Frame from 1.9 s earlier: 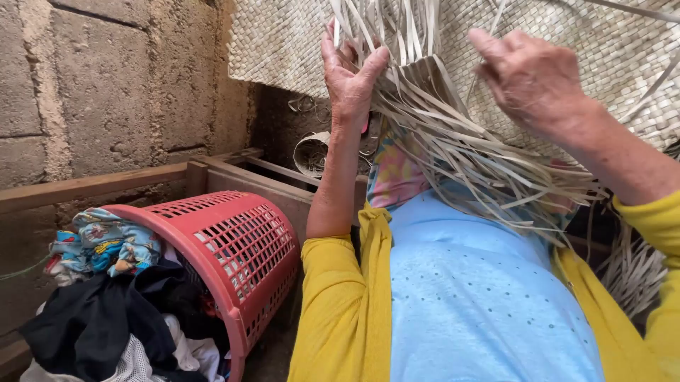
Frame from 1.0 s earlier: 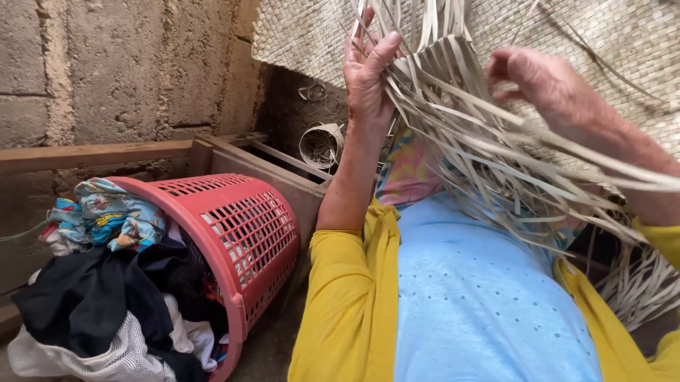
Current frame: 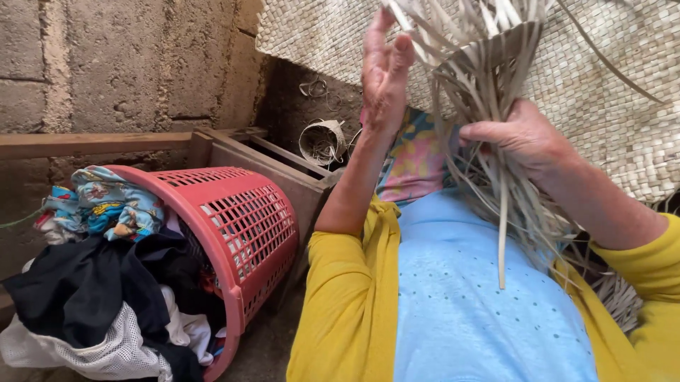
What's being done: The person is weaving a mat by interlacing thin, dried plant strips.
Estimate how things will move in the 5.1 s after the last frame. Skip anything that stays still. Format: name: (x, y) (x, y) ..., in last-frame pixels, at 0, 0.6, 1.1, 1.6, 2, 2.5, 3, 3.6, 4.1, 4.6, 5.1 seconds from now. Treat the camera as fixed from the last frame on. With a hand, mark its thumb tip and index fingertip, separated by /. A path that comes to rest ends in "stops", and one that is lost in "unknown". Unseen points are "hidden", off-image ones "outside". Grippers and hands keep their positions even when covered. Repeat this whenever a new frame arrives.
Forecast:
partly woven bundle of dried plant strips: (487, 62) (489, 56) (481, 73) (485, 70) (498, 55) (494, 55) (502, 52) stops
left hand: (403, 48)/(385, 5) (412, 54)/(448, 34) (411, 21)/(443, 7) outside (454, 71)/(450, 67) (452, 63)/(461, 47) (466, 58)/(472, 47) (462, 49)/(470, 45) (455, 51)/(482, 26) (459, 58)/(482, 34) (473, 53)/(473, 50)
right hand: (468, 134)/(469, 121) (465, 128)/(466, 112) (494, 133)/(492, 122) (512, 116)/(529, 98) (543, 91)/(556, 48) (524, 106)/(539, 90) (530, 112)/(544, 97) (527, 111)/(543, 97) (527, 112)/(544, 97) (528, 113)/(543, 98) (522, 112)/(543, 97)

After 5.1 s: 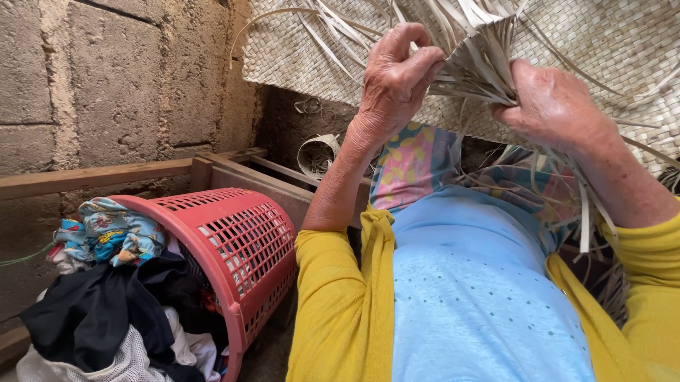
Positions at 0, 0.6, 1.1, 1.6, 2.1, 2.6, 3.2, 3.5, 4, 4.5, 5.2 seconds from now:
partly woven bundle of dried plant strips: (476, 57) (469, 50) (464, 52) (459, 61) (463, 63) (457, 62) (449, 71) (447, 85) (457, 58) stops
left hand: (442, 60)/(441, 57) (444, 59)/(450, 53) (443, 62)/(454, 53) (437, 61)/(447, 46) (441, 60)/(440, 59) (443, 64)/(452, 36) (444, 61)/(443, 55) (445, 62)/(442, 64) (435, 51)/(435, 67) (463, 136)/(468, 126) (442, 64)/(442, 60)
right hand: (502, 111)/(521, 95) (471, 66)/(488, 77) (464, 71)/(468, 70) (474, 72)/(449, 49) (508, 21)/(499, 45) (460, 71)/(460, 55) (450, 56)/(451, 53) (437, 83)/(440, 80) (462, 64)/(485, 56) (482, 52)/(488, 52) (475, 61)/(480, 47)

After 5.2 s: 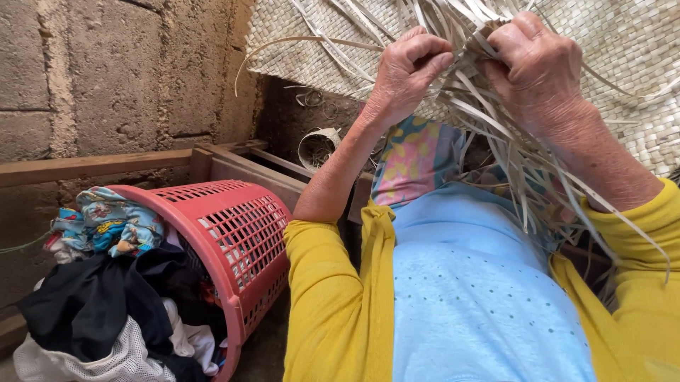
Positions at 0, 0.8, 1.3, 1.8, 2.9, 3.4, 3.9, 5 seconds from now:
partly woven bundle of dried plant strips: (470, 57) (470, 64) (468, 64) (472, 61) (476, 61) (473, 63) (468, 66) (455, 69)
left hand: (452, 60)/(452, 57) (459, 57)/(459, 57) (458, 49)/(454, 48) (462, 60)/(468, 52) (465, 58)/(461, 61) (458, 56)/(459, 63) (451, 72)/(434, 78) (444, 102)/(445, 89)
right hand: (486, 59)/(491, 45) (460, 41)/(462, 34) (456, 51)/(451, 43) (466, 74)/(463, 68) (460, 6)/(471, 16) (475, 77)/(487, 73) (463, 79)/(467, 72) (439, 82)/(440, 82)

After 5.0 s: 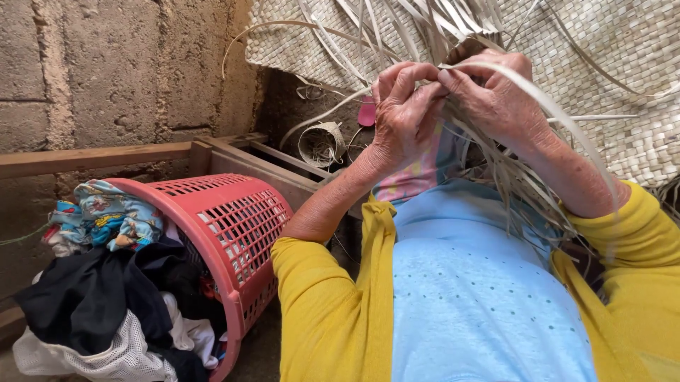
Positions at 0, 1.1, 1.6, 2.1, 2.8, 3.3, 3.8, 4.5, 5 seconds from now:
partly woven bundle of dried plant strips: (459, 64) (462, 62) (465, 59) (469, 62) (472, 57) (467, 55) (466, 70) stops
left hand: (447, 98)/(448, 85) (454, 72)/(444, 61) (445, 65)/(445, 66) (440, 58)/(442, 58) (447, 68)/(451, 52) (458, 62)/(455, 55) (458, 65)/(458, 61) (454, 64)/(441, 58) (458, 61)/(443, 55)
right hand: (442, 78)/(443, 78) (459, 75)/(469, 73) (472, 107)/(464, 91) (499, 127)/(516, 121) (447, 94)/(483, 93) (460, 84)/(466, 82) (460, 44)/(465, 42) (464, 53)/(452, 56) (460, 52)/(453, 48)

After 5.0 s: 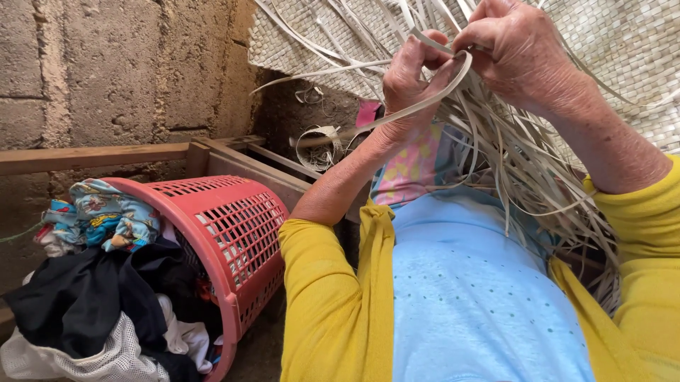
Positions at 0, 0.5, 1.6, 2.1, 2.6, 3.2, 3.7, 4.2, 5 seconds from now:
partly woven bundle of dried plant strips: (465, 76) (460, 81) (455, 88) (458, 84) (461, 81) (456, 79) (459, 79) (455, 82) (464, 83)
left hand: (463, 65)/(448, 59) (443, 31)/(443, 57) (442, 72)/(440, 71) (449, 71)/(446, 74) (448, 73)/(445, 73) (449, 63)/(450, 65) (455, 73)/(456, 67) (457, 71)/(448, 77) (456, 77)/(455, 77)
right hand: (465, 56)/(458, 52) (461, 67)/(456, 67) (454, 76)/(446, 74) (443, 56)/(450, 50) (469, 57)/(458, 54) (463, 79)/(457, 81) (460, 70)/(473, 59) (459, 74)/(453, 62) (462, 53)/(458, 53)

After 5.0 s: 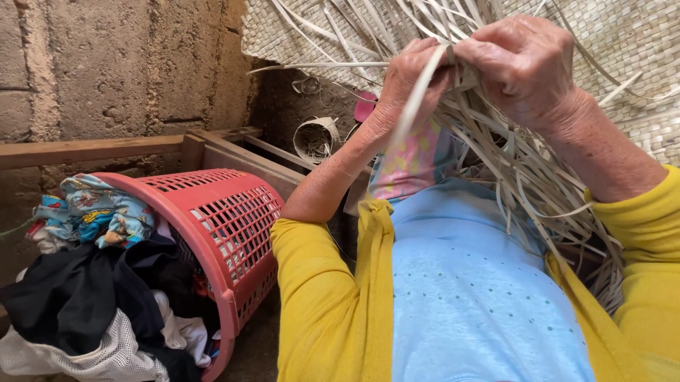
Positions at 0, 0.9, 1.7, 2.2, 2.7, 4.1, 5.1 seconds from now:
partly woven bundle of dried plant strips: (463, 79) (462, 81) (472, 71) (479, 75) (474, 76) (463, 76) (470, 78)
left hand: (456, 72)/(454, 72) (461, 65)/(457, 73) (457, 65)/(450, 70) outside (473, 64)/(461, 69) (454, 56)/(441, 57) (455, 65)/(463, 58)
right hand: (462, 47)/(458, 47) (445, 89)/(458, 81) (454, 112)/(495, 119) (451, 114)/(483, 126) (473, 55)/(473, 42) (471, 58)/(461, 51) (463, 48)/(464, 47)

